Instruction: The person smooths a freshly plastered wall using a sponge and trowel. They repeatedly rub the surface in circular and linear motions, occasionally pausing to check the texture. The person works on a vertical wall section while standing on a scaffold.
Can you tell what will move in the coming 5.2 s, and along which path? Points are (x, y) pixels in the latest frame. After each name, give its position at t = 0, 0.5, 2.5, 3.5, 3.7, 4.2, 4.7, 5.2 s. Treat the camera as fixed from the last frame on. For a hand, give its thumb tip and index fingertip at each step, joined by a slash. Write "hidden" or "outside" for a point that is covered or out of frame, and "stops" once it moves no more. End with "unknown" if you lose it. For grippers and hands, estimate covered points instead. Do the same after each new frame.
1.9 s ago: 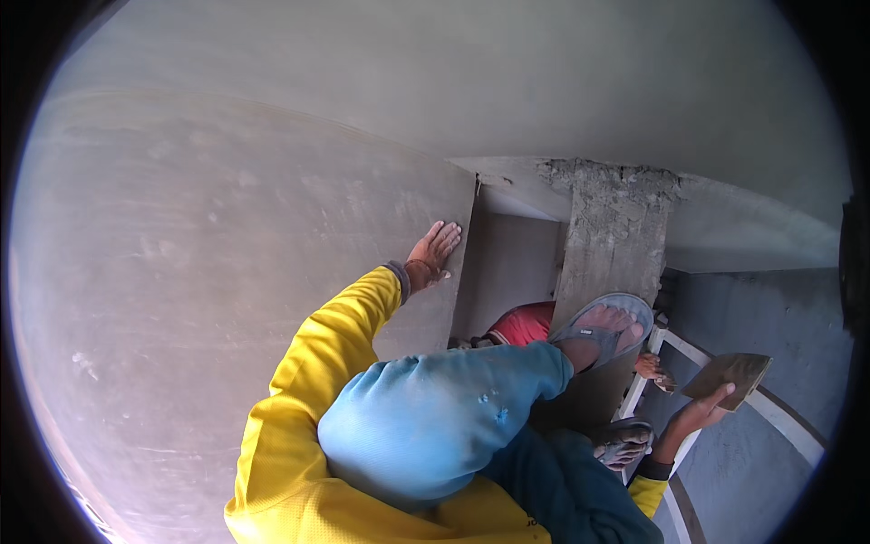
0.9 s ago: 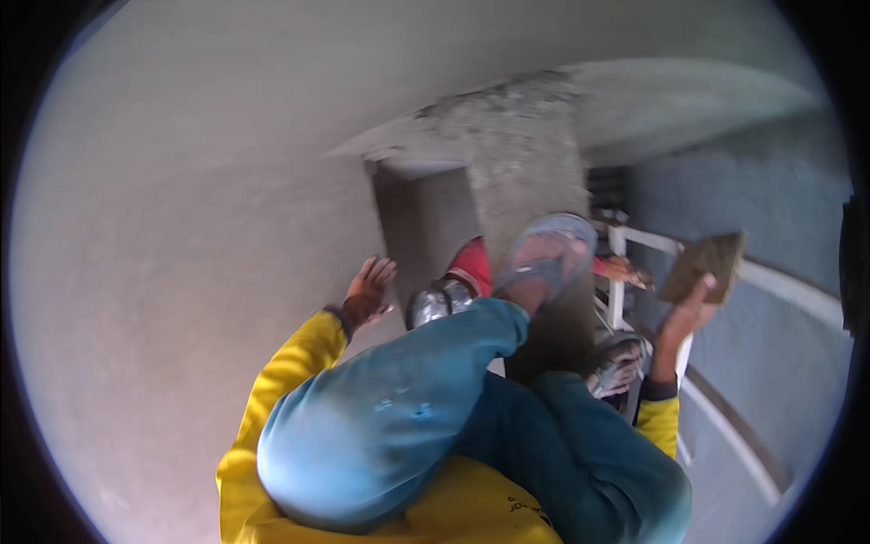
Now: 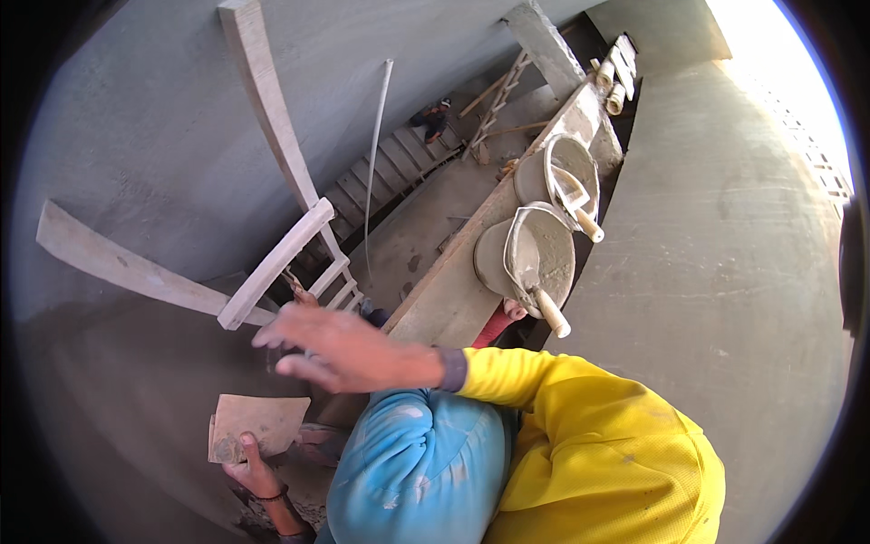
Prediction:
folded brown paper smoothing pad: (256, 426) (237, 345) (304, 271) (292, 297) (285, 293) (292, 303) (285, 297) (253, 303)
gray mortar bucket with wooden-handled tool: (527, 258) (527, 258) (516, 341) (471, 343) (468, 333) hidden hidden hidden
whitish mortar bucket with plastering trowel: (560, 181) (560, 181) (560, 181) (560, 181) (560, 181) (577, 174) (603, 167) (611, 224)
left hand: (243, 434)/(225, 423) (209, 348)/(200, 323) (294, 247)/(284, 218) (282, 276)/(263, 243) (276, 278)/(257, 247) (282, 285)/(261, 260) (275, 281)/(252, 257) (240, 287)/(224, 266)
right hand: (294, 364)/(276, 337) (589, 277)/(593, 273) (564, 368)/(559, 372) (487, 350)/(485, 350) (482, 341)/(478, 343) (591, 223)/(576, 225) (629, 192)/(624, 201) (641, 248)/(637, 261)

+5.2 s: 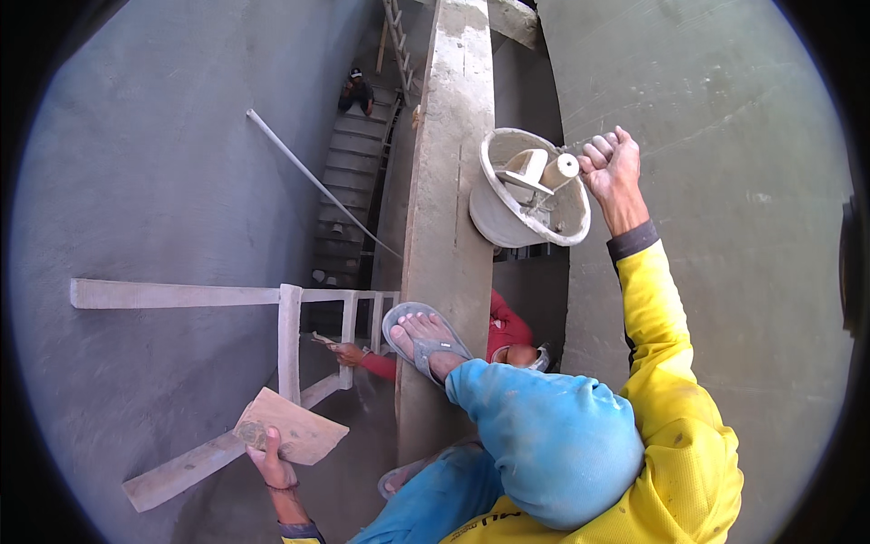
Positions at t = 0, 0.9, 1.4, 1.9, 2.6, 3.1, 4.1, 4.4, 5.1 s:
folded brown paper smoothing pad: (290, 427) (287, 423) (280, 428) (280, 433) (274, 439) (275, 443) (274, 451) (281, 448) (321, 451)
whitish mortar bucket with plastering trowel: (530, 189) (545, 277) (539, 284) (535, 283) (509, 260) (495, 289) (506, 283) (506, 306) hidden
left hand: (270, 430)/(253, 414) (264, 423)/(248, 404) (257, 430)/(241, 411) (256, 434)/(237, 413) (249, 442)/(232, 422) (249, 445)/(227, 424) (252, 453)/(231, 436) (260, 451)/(236, 433) (309, 457)/(298, 450)
right hand: (616, 126)/(618, 150) (615, 256)/(619, 280) (587, 274)/(598, 291) (584, 274)/(598, 286) (523, 263)/(531, 269) (499, 275)/(499, 278) (528, 269)/(526, 269) (523, 276)/(517, 280) (514, 241)/(508, 244)

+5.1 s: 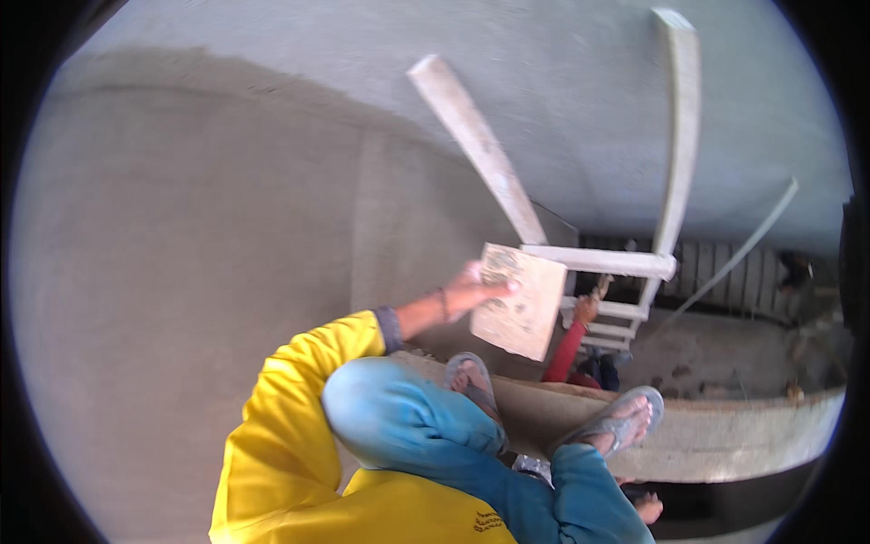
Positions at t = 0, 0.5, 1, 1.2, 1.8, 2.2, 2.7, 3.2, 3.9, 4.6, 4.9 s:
folded brown paper smoothing pad: (519, 301) (545, 306) (459, 239) (410, 54) (458, 59) (449, 65) (454, 62) (430, 77) (383, 438) (415, 466) (400, 489)
left hand: (516, 288)/(517, 272) (538, 299)/(550, 283) (449, 271)/(461, 257) (437, 285)/(441, 282) (406, 442)/(384, 439) outside outside outside outside outside outside
right hand: (668, 490)/(667, 483) (578, 327)/(587, 290) (445, 227)/(473, 218) (419, 62)/(420, 56) (464, 67)/(455, 74) (462, 64)/(445, 77) (468, 55)/(450, 66) (450, 79)/(431, 97) (378, 435)/(379, 431) (409, 467)/(417, 457) (400, 491)/(402, 482)

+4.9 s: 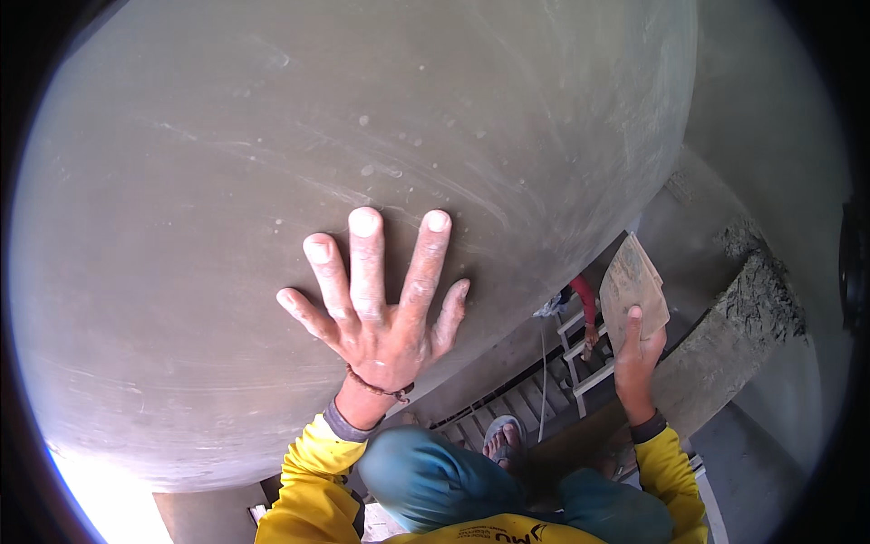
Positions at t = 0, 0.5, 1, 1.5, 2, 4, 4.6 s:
folded brown paper smoothing pad: (633, 292) (491, 169) (435, 301) outside (472, 254) (558, 278) (516, 288)
left hand: (460, 280)/(428, 220) (429, 454)/(420, 440) (301, 414)/(245, 387) (230, 432)/(181, 403) (263, 392)/(214, 361) (335, 356)/(289, 307) (337, 348)/(290, 302)
right hand: (635, 310)/(639, 290) (491, 220)/(449, 181) (438, 290)/(376, 283) (364, 56)/outside (473, 245)/(518, 211) (553, 271)/(549, 271) (507, 297)/(531, 275)

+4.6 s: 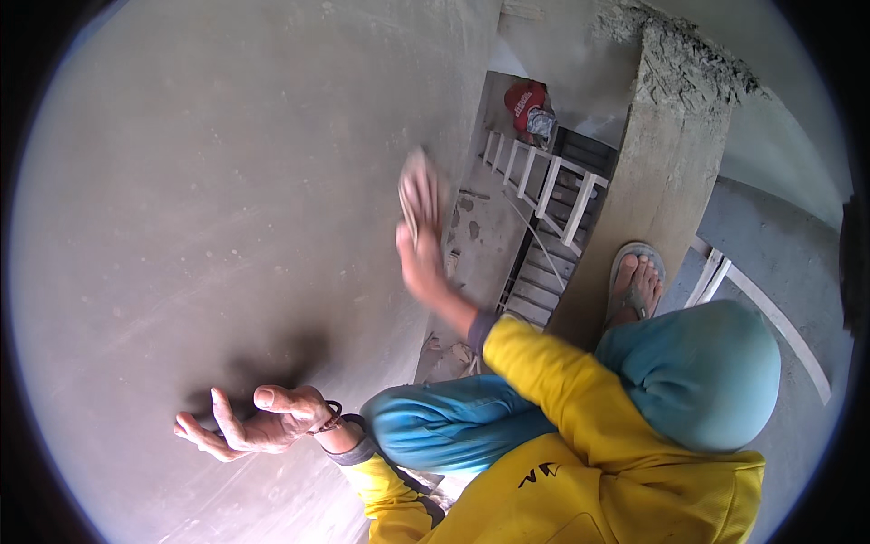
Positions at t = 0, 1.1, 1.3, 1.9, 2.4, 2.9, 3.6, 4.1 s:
folded brown paper smoothing pad: (421, 197) (416, 69) (418, 129) (487, 27) (436, 173) (438, 173) (511, 170) (412, 258)
left hand: (254, 393)/(207, 380) (274, 338)/(181, 340) (267, 343)/(183, 342) (291, 311)/(205, 301) (400, 97)/(396, 8) (371, 86)/outside (450, 242)/(392, 183) (415, 267)/(398, 250)
right hand: (414, 213)/(431, 174) (385, 133)/(398, 81) (392, 138)/(415, 89) (441, 41)/(457, 8) (404, 193)/(423, 157) (410, 191)/(429, 157) (527, 132)/(515, 137) (381, 61)/(382, 8)

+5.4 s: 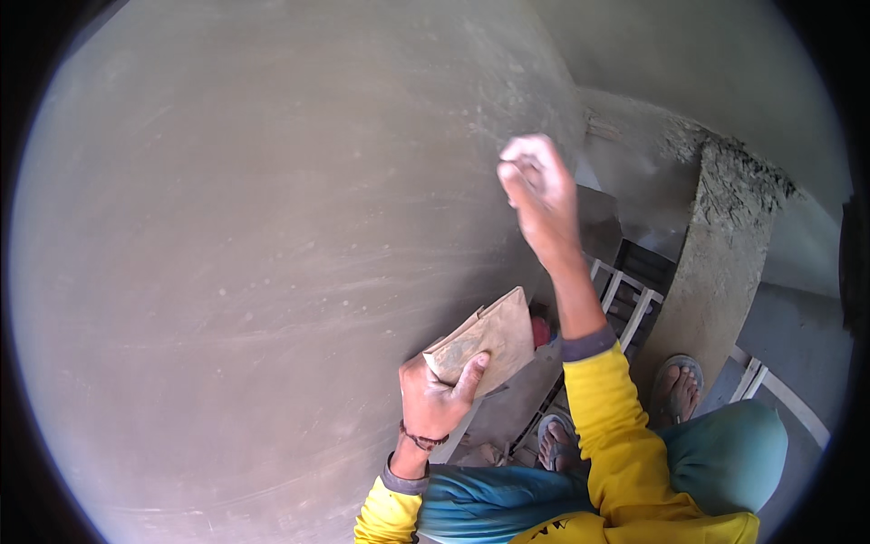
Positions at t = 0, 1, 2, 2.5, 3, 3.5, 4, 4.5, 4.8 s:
folded brown paper smoothing pad: (483, 344) (475, 221) (296, 262) (440, 74) (583, 166) (557, 218) (511, 344) (549, 251) (525, 304)
left hand: (485, 354)/(474, 337) (465, 427)/(419, 420) (298, 500)/(248, 490) (203, 506)/(153, 504) unknown
right hand: (509, 167)/(508, 157) (441, 284)/(435, 224) (308, 313)/(236, 289) (418, 123)/(408, 57) (575, 156)/(580, 156) (549, 215)/(560, 209) (536, 269)/(544, 268) (540, 249)/(552, 233) (519, 290)/(536, 261)

